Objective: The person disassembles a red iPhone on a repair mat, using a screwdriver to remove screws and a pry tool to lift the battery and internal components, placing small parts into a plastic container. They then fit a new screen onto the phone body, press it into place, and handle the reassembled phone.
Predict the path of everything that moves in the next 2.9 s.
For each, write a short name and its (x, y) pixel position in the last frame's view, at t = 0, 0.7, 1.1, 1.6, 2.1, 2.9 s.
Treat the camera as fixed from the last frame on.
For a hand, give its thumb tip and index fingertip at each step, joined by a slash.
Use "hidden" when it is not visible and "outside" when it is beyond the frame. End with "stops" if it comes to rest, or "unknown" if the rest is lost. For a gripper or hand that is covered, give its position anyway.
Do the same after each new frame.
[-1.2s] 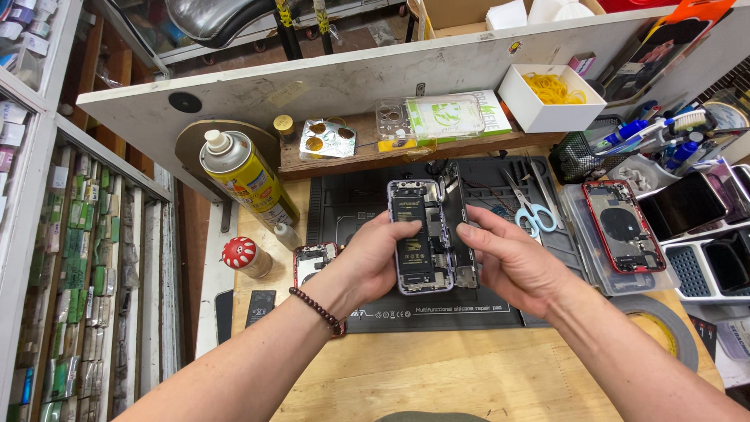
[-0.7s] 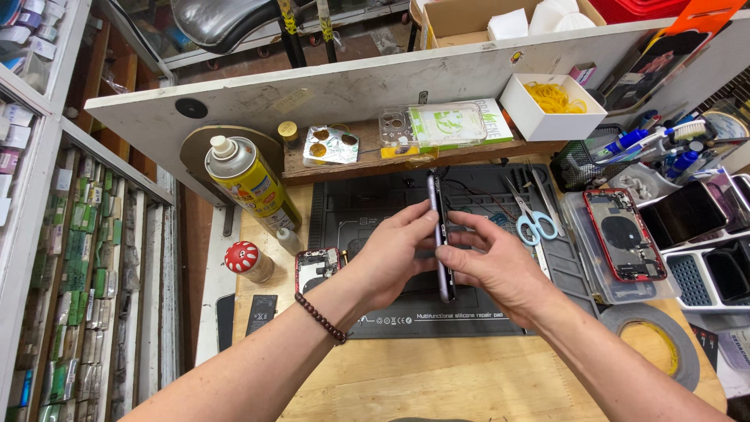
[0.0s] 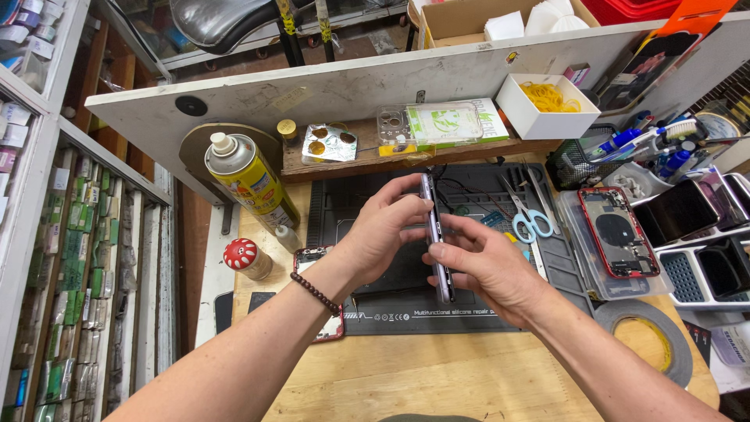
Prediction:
left hand: (425, 203)/(427, 180) (419, 207)/(421, 186) (423, 199)/(423, 188) (419, 199)/(421, 189) (418, 200)/(420, 189) (429, 224)/(437, 225)
right hand: (438, 247)/(433, 220) (433, 252)/(424, 226) (434, 252)/(425, 227) (433, 255)/(425, 231) (430, 254)/(422, 232) (410, 265)/(431, 230)

